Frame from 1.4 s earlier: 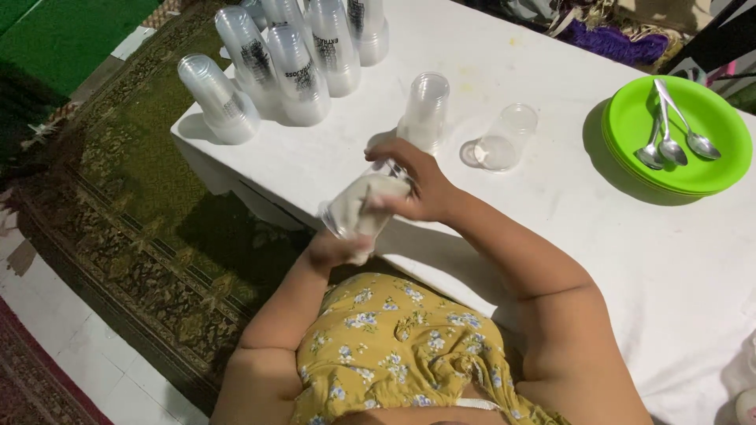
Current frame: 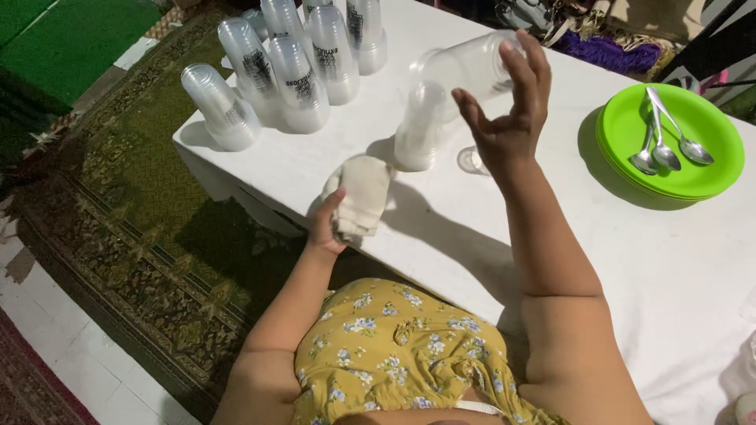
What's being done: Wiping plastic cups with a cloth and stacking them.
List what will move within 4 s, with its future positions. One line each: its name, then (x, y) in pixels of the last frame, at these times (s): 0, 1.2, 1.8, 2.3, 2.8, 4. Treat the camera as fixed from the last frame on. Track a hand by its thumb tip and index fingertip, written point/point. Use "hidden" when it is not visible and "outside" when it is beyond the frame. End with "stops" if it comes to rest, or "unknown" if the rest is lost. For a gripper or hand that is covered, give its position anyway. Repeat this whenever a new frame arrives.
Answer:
clear plastic cup: (463, 71) (426, 112) (426, 112) (426, 112) (426, 112) hidden
clear plastic cup: hidden (431, 150) (374, 221) (373, 221) (376, 196) (424, 115)
off-white cloth: (360, 196) (354, 193) (371, 232) (369, 230) (346, 214) (458, 219)
left hand: (346, 195)/(353, 168) (322, 199)/(340, 181) (404, 266)/(390, 221) (404, 282)/(399, 228) (352, 193)/(356, 183) (431, 188)/(388, 133)
right hand: (448, 92)/(497, 49) (434, 174)/(447, 118) (378, 194)/(380, 177) (373, 197)/(384, 177) (392, 219)/(398, 169) (475, 219)/(474, 200)

